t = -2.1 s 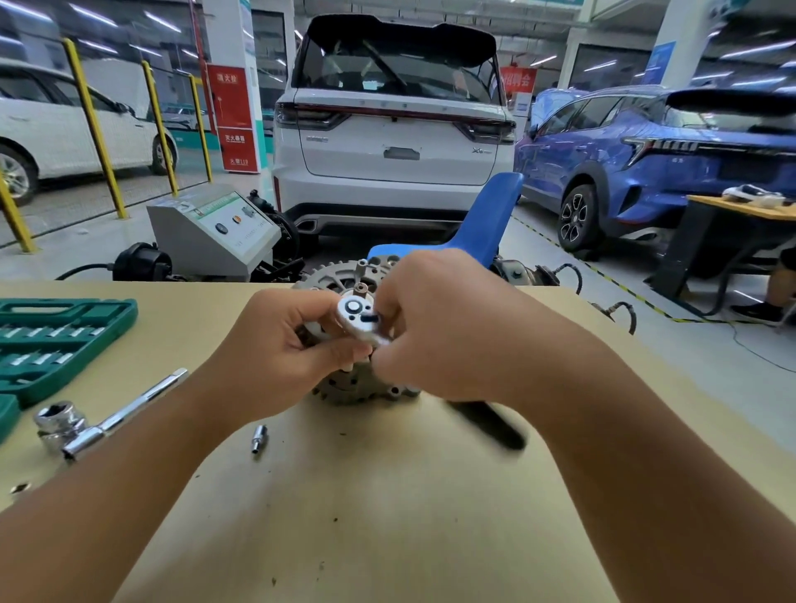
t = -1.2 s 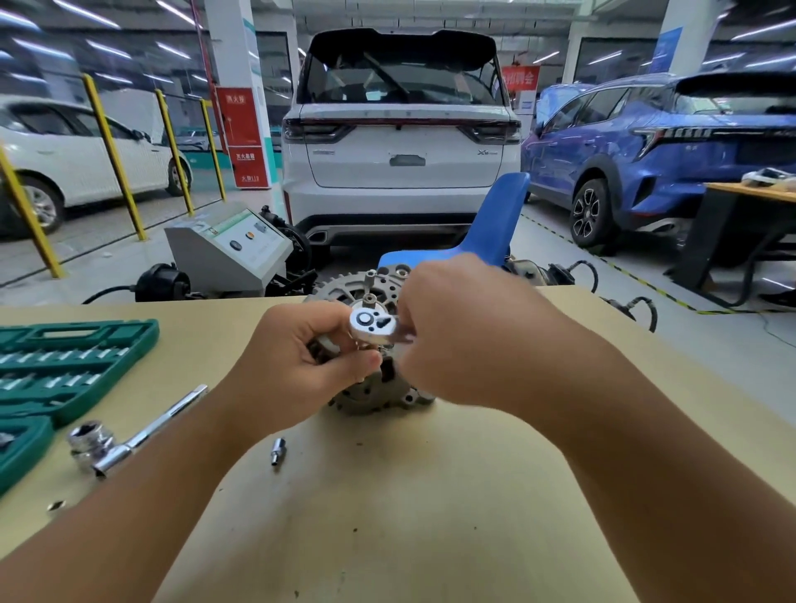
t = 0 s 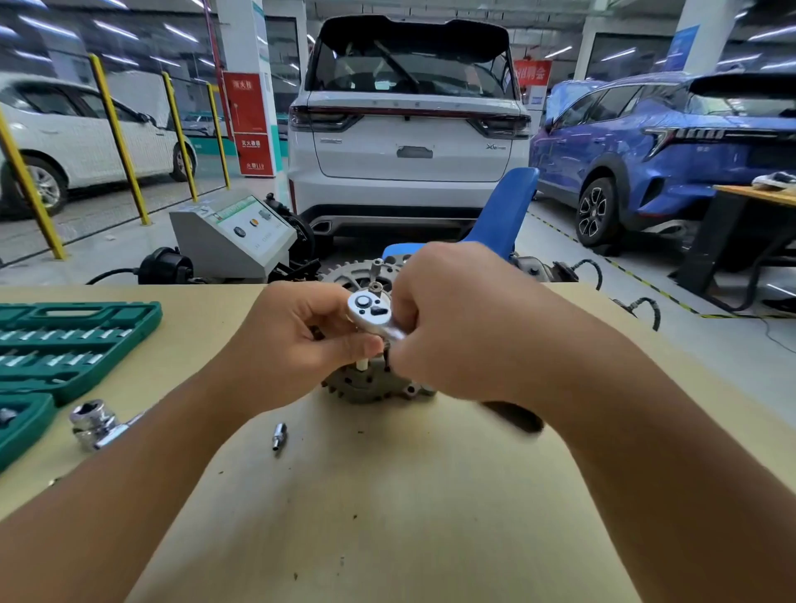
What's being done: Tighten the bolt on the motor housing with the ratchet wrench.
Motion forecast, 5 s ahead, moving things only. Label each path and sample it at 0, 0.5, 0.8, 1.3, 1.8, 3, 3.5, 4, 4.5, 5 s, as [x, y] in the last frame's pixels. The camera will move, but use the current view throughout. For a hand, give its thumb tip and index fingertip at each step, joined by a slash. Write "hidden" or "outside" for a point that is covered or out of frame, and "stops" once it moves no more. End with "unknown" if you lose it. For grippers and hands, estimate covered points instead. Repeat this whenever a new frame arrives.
ratchet wrench with dark green handle: [379, 317] [391, 310] [392, 308] [380, 331] [384, 313] [387, 317] [383, 320] [394, 310] [382, 327] [394, 310]
right hand: [401, 341]/[409, 336] [422, 315]/[423, 314] [430, 312]/[426, 314] [388, 362]/[421, 350] [418, 325]/[418, 322] [398, 343]/[424, 338] [391, 341]/[405, 338] [418, 317]/[418, 316] [392, 350]/[410, 345] [420, 319]/[417, 314]

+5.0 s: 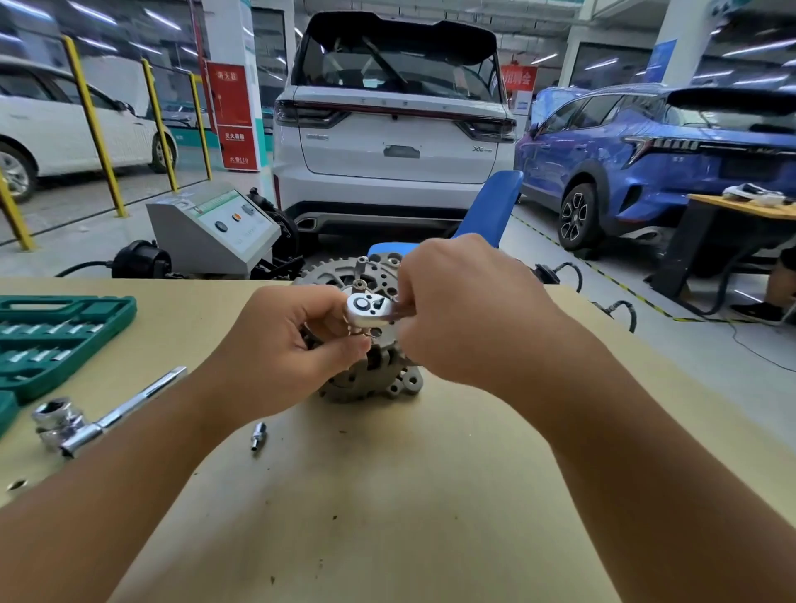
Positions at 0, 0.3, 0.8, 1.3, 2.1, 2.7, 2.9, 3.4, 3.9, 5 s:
ratchet wrench with dark green handle: [378, 308] [379, 310] [369, 334] [376, 308] [376, 307] [369, 320] [361, 330] [368, 318] [368, 312] [364, 321]
left hand: [366, 342]/[374, 323] [366, 343]/[373, 327] [366, 338]/[369, 335] [365, 344]/[370, 336] [367, 341]/[365, 342] [366, 346]/[367, 337] [368, 339]/[371, 341] [364, 348]/[359, 337] [374, 335]/[370, 327] [373, 343]/[370, 340]
right hand: [404, 317]/[401, 312] [421, 314]/[410, 312] [383, 363]/[403, 350] [429, 315]/[402, 310] [404, 317]/[400, 317] [404, 329]/[391, 324] [369, 361]/[387, 351] [399, 329]/[397, 325] [404, 329]/[412, 326] [377, 336]/[406, 329]

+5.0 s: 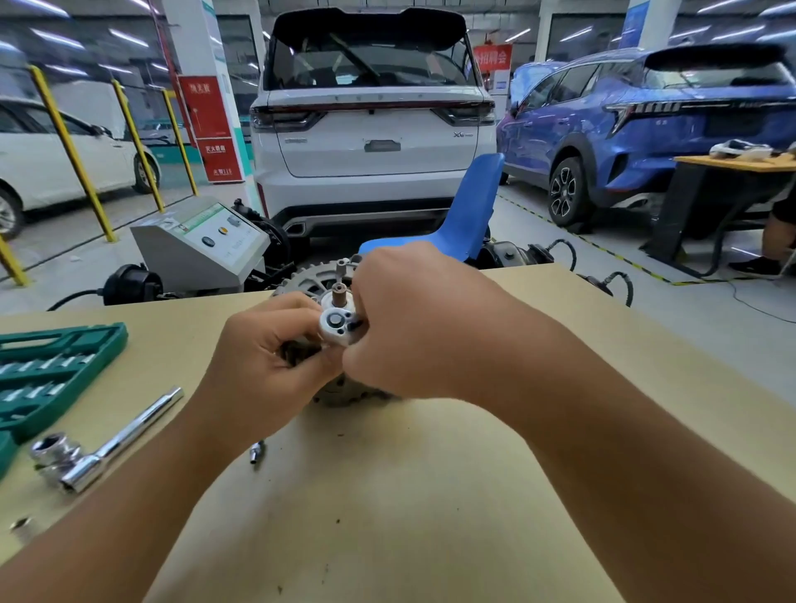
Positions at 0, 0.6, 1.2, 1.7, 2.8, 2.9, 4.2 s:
ratchet wrench with dark green handle: [343, 326] [348, 325] [343, 324] [353, 318] [351, 316] [346, 327] [313, 319]
gray metal alternator motor housing: [342, 342] [342, 342] [342, 342] [342, 342] [342, 342] [342, 342] [298, 333]
left hand: [356, 346]/[354, 343] [355, 350]/[357, 343] [344, 341]/[345, 333] [349, 345]/[352, 337] [336, 350]/[337, 344] [339, 353]/[343, 347] [308, 327]/[295, 291]
right hand: [358, 339]/[383, 330] [369, 323]/[381, 313] [381, 337]/[378, 344] [398, 320]/[396, 325] [415, 312]/[388, 314] [388, 342]/[376, 333] [307, 344]/[318, 346]

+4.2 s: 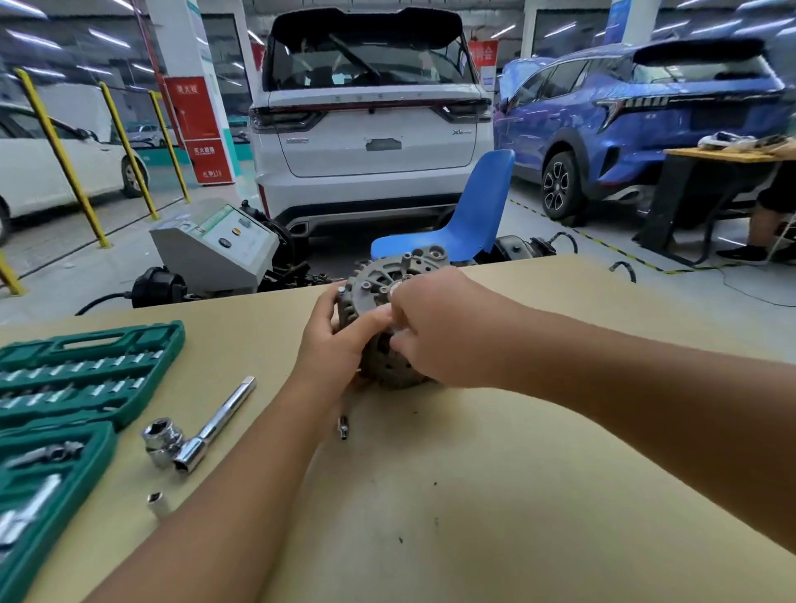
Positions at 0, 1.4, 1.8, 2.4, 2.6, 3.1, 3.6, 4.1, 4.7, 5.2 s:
ratchet wrench with dark green handle: [400, 305] [400, 311] [408, 313] [565, 273] [568, 309] [544, 341] [525, 349] [425, 382] [483, 365] [499, 365]
gray metal alternator motor housing: [388, 317] [389, 318] [391, 320] [408, 316] [409, 317] [395, 323] [370, 342] [355, 346] stops
left hand: [391, 313]/[367, 281] [397, 309]/[364, 284] [394, 308]/[359, 284] [420, 358]/[361, 272] [400, 320]/[361, 292] [358, 282]/[369, 299] [364, 356]/[325, 362] [364, 377]/[281, 294] [375, 369]/[314, 332] [337, 339]/[312, 342]
right hand: [398, 327]/[404, 329] [400, 343]/[425, 349] [401, 328]/[416, 326] [484, 249]/[504, 258] [500, 272]/[513, 284] [477, 310]/[485, 318] [456, 340]/[467, 344] [388, 385]/[400, 404] [394, 363]/[416, 362] [383, 361]/[422, 363]

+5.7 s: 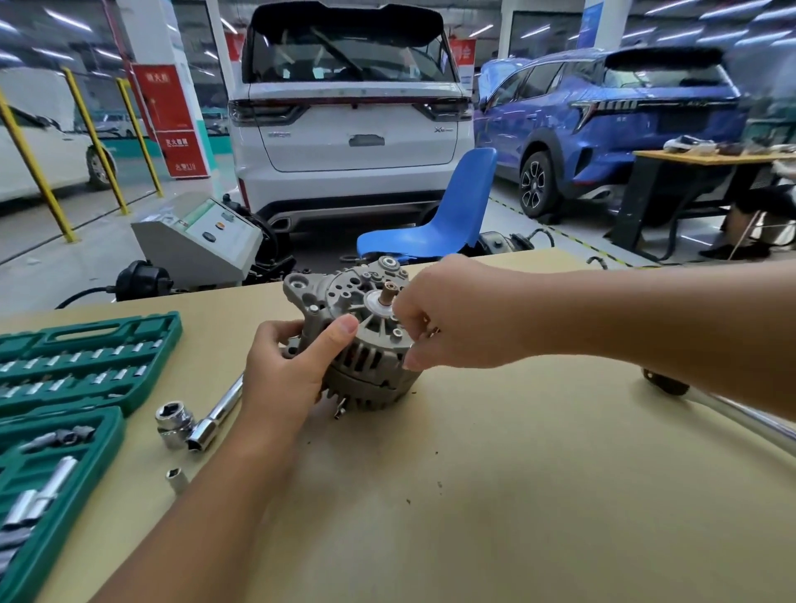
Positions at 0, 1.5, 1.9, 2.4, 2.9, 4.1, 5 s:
ratchet wrench with dark green handle: [429, 329] [397, 272] [317, 272] [406, 269] hidden [358, 249] [467, 271]
left hand: [355, 318]/[315, 319] [303, 318]/[329, 322] [303, 324]/[326, 324] [308, 318]/[325, 321] [311, 319]/[323, 318] [307, 314]/[275, 313] [303, 315]/[320, 321]
right hand: [407, 357]/[436, 343] [304, 294]/[341, 288] [296, 304]/[327, 290] [301, 289]/[333, 289] [297, 303]/[323, 289] [342, 261]/[346, 261] [402, 247]/[405, 248]

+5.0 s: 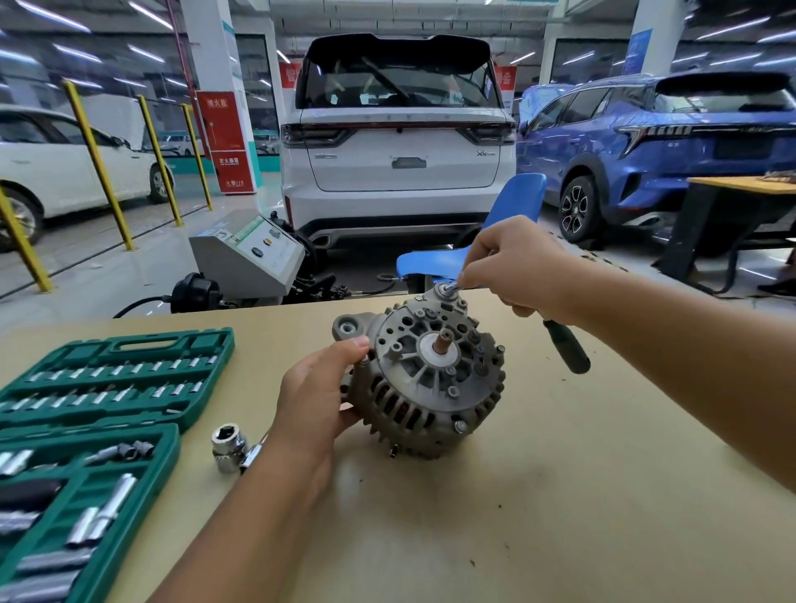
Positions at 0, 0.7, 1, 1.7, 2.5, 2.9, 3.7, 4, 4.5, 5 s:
ratchet wrench with dark green handle: [537, 308] [554, 291] [580, 314] [716, 464] [727, 445] [739, 524] [653, 406] [676, 383] [643, 435] [615, 395]
gray metal alternator motor housing: [425, 370] [422, 372] [462, 399] [527, 433] [527, 436] [525, 436] [493, 423] [496, 421] [496, 411] [478, 398]
left hand: [366, 347]/[379, 351] [376, 365]/[380, 360] [430, 401]/[393, 329] [525, 464]/[463, 346] [514, 464]/[463, 346] [535, 464]/[462, 354] [451, 405]/[427, 339] [454, 411]/[432, 344] [466, 394]/[425, 343] [436, 369]/[408, 338]
right hand: [466, 279]/[469, 280] [479, 282]/[493, 285] [515, 303]/[524, 310] [651, 424]/[654, 446] [667, 436]/[687, 468] [627, 388]/[660, 399] [617, 407]/[625, 421] [630, 393]/[637, 414] [572, 333]/[569, 338] [544, 321]/[548, 326]

